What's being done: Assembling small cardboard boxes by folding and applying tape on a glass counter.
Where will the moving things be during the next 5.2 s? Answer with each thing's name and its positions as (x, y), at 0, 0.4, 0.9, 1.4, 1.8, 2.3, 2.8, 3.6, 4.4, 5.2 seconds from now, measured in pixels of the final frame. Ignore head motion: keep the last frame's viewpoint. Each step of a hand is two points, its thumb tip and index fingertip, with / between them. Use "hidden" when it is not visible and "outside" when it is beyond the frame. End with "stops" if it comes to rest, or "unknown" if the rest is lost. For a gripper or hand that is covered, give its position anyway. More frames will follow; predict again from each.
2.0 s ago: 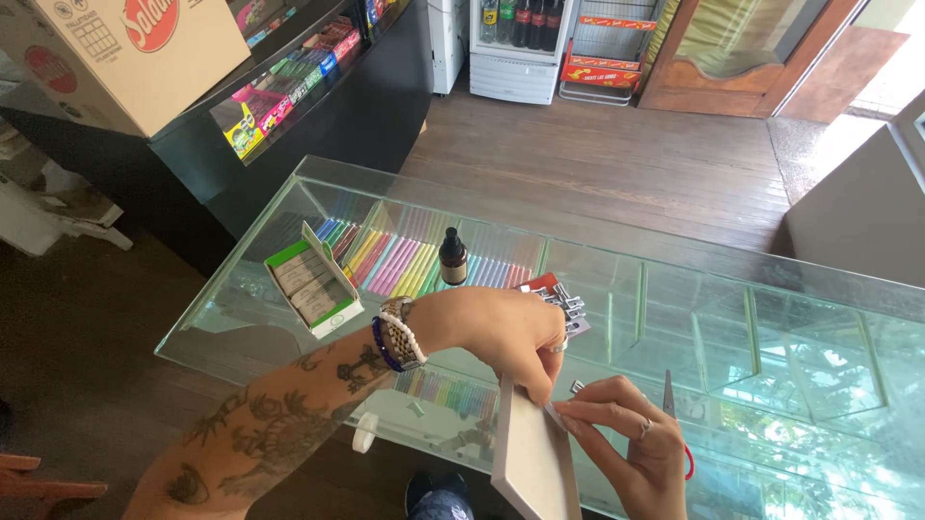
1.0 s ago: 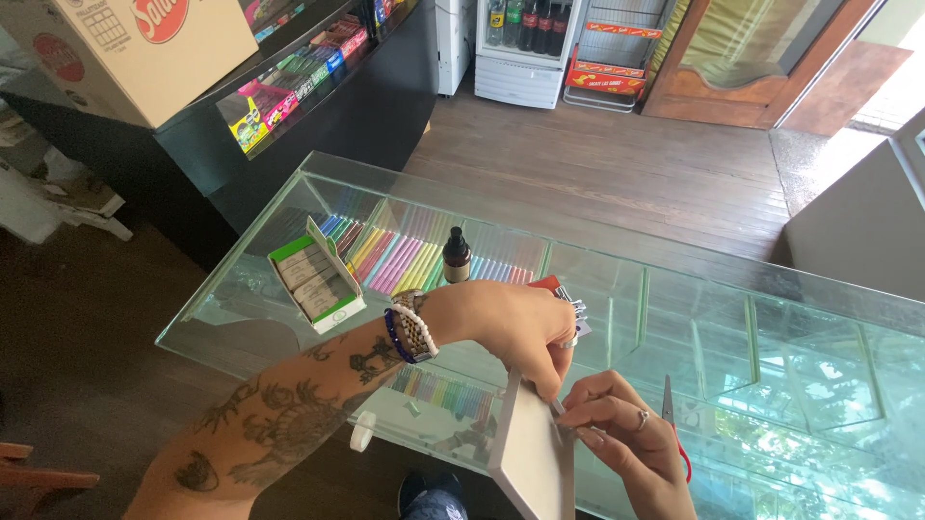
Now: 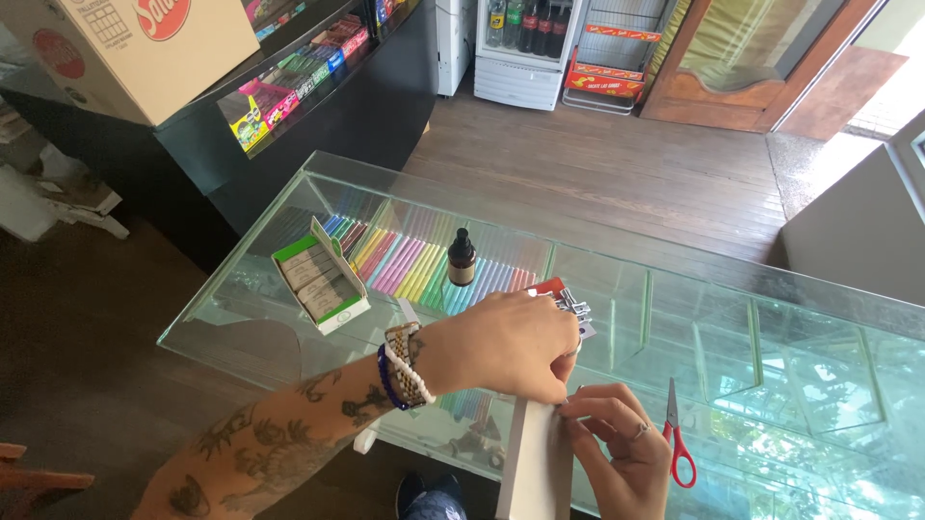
small shallow cardboard box: (536, 462) (531, 464) (530, 464) (525, 473) (534, 472) (537, 469) (541, 467) (530, 464) (536, 473) (554, 453)
left hand: (546, 385)/(546, 395) (549, 390)/(545, 398) (553, 388)/(549, 396) (547, 391)/(546, 402) (546, 400)/(552, 413) (541, 408)/(544, 410) (543, 417)/(548, 412) (545, 395)/(545, 388) (546, 396)/(539, 392) (534, 382)/(570, 370)
right hand: (573, 424)/(560, 417) (572, 424)/(560, 410) (578, 427)/(592, 394) (573, 428)/(601, 393) (577, 419)/(612, 392) (581, 415)/(624, 394) (583, 408)/(619, 394) (560, 417)/(567, 402) (557, 407)/(576, 376) (582, 410)/(629, 402)

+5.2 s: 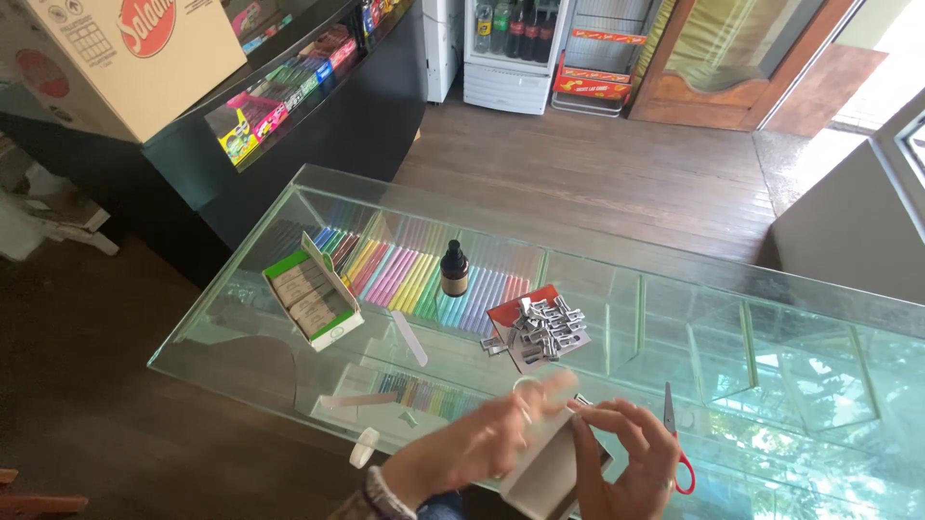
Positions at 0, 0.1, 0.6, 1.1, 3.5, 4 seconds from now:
red-handled scissors: (672, 432) (672, 432) (672, 432) (672, 432) (696, 444) (681, 442)
left hand: (526, 394)/(563, 379) (560, 465)/(608, 439) (581, 497)/(617, 450) (519, 440)/(617, 400) (549, 463)/(633, 431) (553, 440)/(634, 438)
right hand: (575, 419)/(622, 411) (566, 422)/(621, 419) (579, 435)/(642, 381) (682, 462)/(684, 442) (692, 471)/(705, 476) (655, 502)/(674, 426)

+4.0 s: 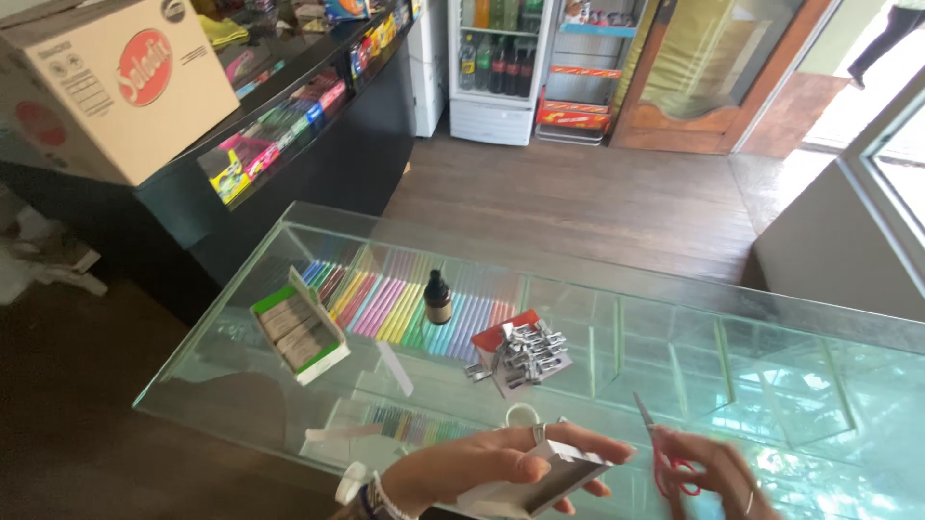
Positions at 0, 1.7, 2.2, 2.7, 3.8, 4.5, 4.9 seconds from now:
small shallow cardboard box: (542, 482) hidden (576, 486) (564, 519) (558, 485) (531, 462) (537, 463)
right hand: (646, 517)/(661, 440) (660, 439)/(650, 455) (597, 463)/(598, 451) (592, 506)/(586, 485) (604, 435)/(593, 422) (573, 423)/(565, 419) (574, 419)/(557, 408)

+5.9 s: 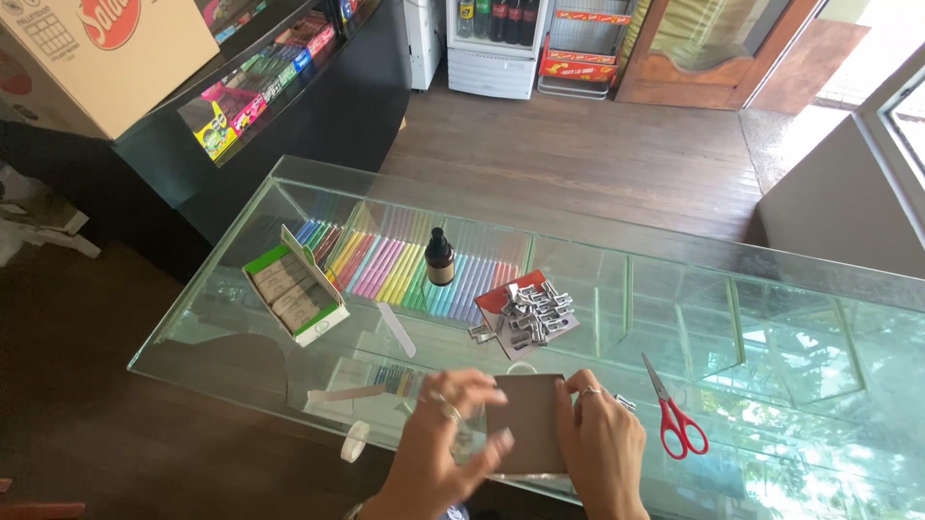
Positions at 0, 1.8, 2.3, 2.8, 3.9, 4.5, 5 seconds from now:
small shallow cardboard box: (526, 425) (521, 454) (512, 451) (503, 451) (508, 450) (510, 442) (510, 442)
red-handled scissors: (666, 404) (666, 404) (666, 404) (666, 404) (666, 404) (666, 404) (642, 406)
roll of clear tape: (354, 441) (354, 441) (354, 441) (354, 441) (354, 441) (354, 441) (371, 427)
right hand: (561, 387)/(571, 404) (538, 405)/(509, 390) (529, 407)/(506, 387) (510, 392)/(498, 387) (561, 420)/(561, 404) (730, 478)/(715, 455) (672, 444)/(688, 418)

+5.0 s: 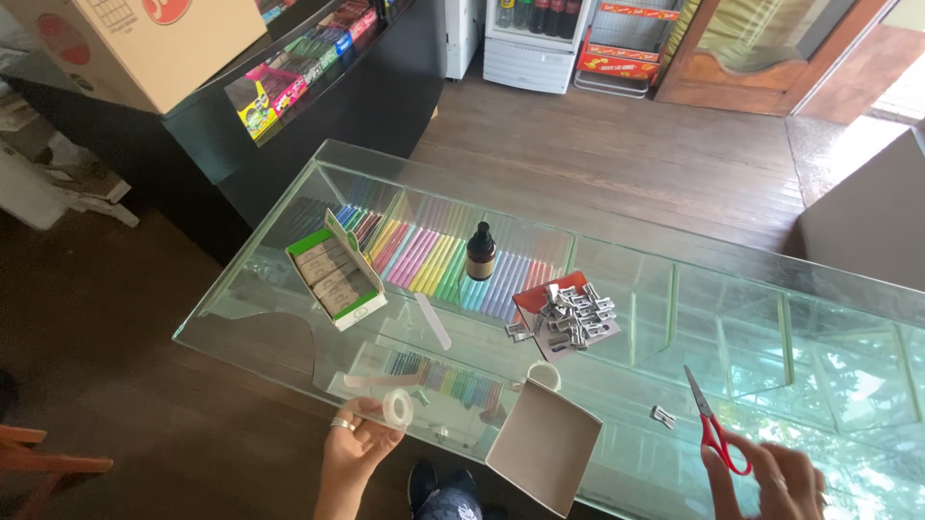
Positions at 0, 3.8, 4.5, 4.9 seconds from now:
red-handled scissors: (708, 419) hidden (495, 469) (589, 458)
roll of clear tape: (397, 410) (349, 432) (348, 425) (323, 416)
left hand: (398, 435)/(378, 408) (373, 416)/(380, 424) (385, 407)/(377, 392) (361, 400)/(348, 387)

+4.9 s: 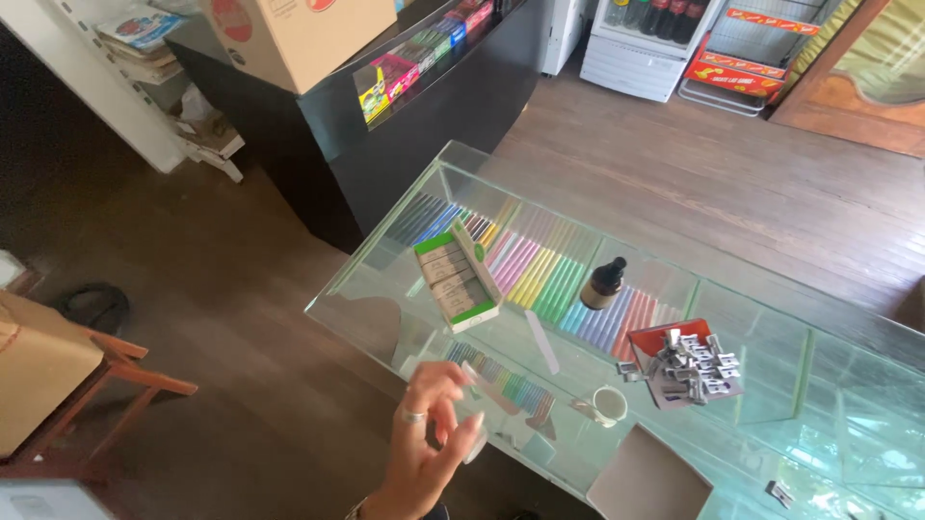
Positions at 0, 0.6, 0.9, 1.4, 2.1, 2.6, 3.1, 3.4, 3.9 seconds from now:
small shallow cardboard box: (650, 480) (650, 480) (650, 480) (650, 480) (650, 480) (659, 497) (626, 485) (634, 495) (633, 496)
red-handled scissors: (679, 515) outside outside stops
roll of clear tape: (473, 445) (579, 499) stops
left hand: (475, 417)/(465, 402) (616, 499)/(594, 469) outside/(669, 509) (702, 499)/(702, 436) (697, 497)/(693, 484) (654, 443)/(639, 444) (644, 448)/(654, 406) (653, 440)/(659, 391) (659, 444)/(659, 397)

